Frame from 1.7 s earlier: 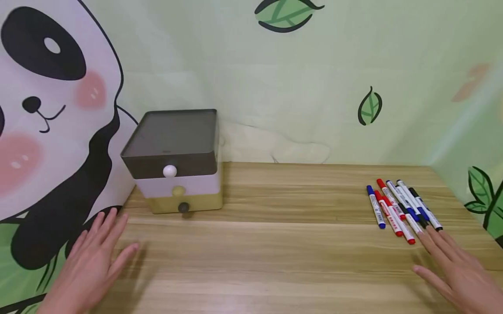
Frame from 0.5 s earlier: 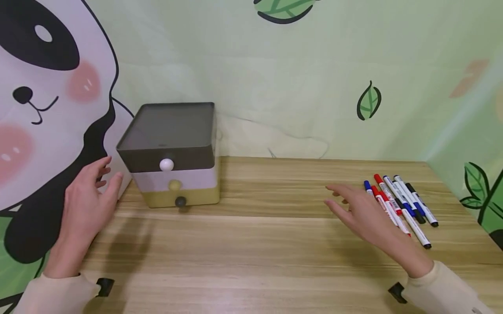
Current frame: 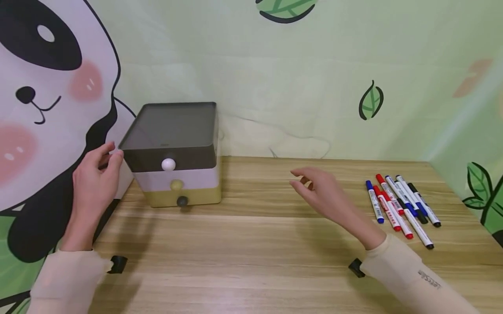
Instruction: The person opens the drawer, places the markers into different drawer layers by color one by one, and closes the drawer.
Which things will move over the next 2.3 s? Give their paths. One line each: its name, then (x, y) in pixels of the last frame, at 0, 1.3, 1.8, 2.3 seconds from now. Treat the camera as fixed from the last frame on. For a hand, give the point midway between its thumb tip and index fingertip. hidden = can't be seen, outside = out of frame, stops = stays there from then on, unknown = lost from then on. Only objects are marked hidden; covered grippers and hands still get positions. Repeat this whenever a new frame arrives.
three-tier drawer organizer: (174, 154) (177, 155) (185, 157) (191, 160)
gray drawer with white knob: (169, 159) (173, 159) (185, 162) (191, 165)
left hand: (123, 146) (131, 140) (139, 145) (146, 148)
right hand: (285, 177) (233, 147) (222, 139) (228, 143)

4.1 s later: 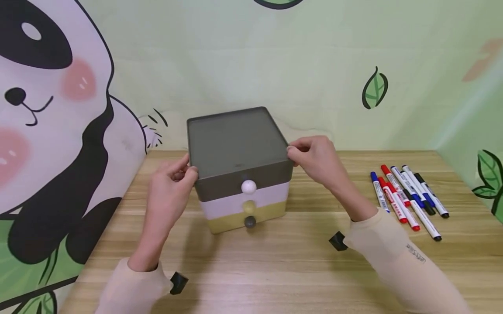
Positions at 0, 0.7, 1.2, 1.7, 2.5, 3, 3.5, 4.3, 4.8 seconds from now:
three-tier drawer organizer: (240, 169) (263, 170) (276, 171) stops
gray drawer with white knob: (245, 180) (270, 183) (286, 183) (286, 182) (284, 181) (284, 181) (285, 181) (290, 193) (294, 199)
left hand: (194, 160) (216, 162) (230, 161) stops
right hand: (283, 152) (305, 152) (319, 151) (319, 151) (306, 177) (283, 191) (284, 190) (294, 208) (301, 220)

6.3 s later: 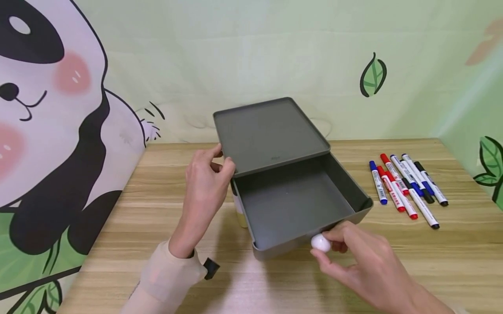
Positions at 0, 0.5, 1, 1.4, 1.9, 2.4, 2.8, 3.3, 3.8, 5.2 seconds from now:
right hand: (313, 242) (316, 257) (317, 268) (320, 267) (378, 205) (401, 167) (395, 160) (383, 164) (367, 174) (363, 182)

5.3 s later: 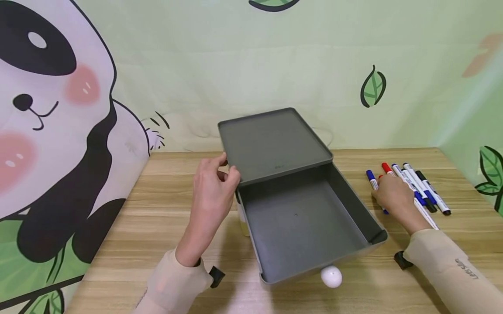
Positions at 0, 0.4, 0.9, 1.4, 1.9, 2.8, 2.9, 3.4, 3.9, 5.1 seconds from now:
blue-capped whiteboard marker: (377, 191) (379, 190) (389, 187) (397, 176) (404, 166) (396, 156) (396, 154) (379, 153) (366, 160) (338, 201)
right hand: (365, 190) (368, 192) (373, 185) (380, 174) (386, 166) (379, 156) (378, 155) (365, 157) (352, 162) (326, 190)

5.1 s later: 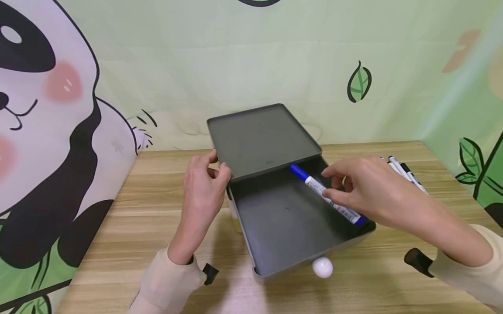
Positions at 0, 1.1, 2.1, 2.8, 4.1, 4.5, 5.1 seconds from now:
blue-capped whiteboard marker: (328, 194) (322, 210) stops
right hand: (315, 185) (342, 169) (369, 157) (387, 154) unknown

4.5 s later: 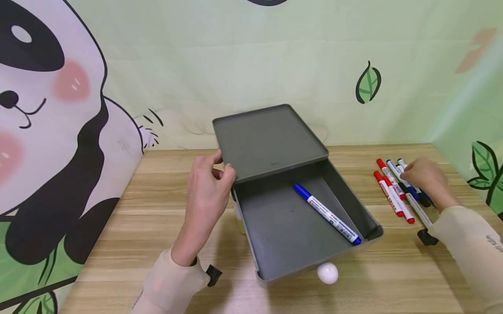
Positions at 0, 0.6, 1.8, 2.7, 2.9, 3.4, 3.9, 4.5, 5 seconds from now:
blue-capped whiteboard marker: (402, 180) (402, 179) (401, 177) (412, 165) (410, 165) (401, 162) (400, 161) (399, 156) (381, 159)

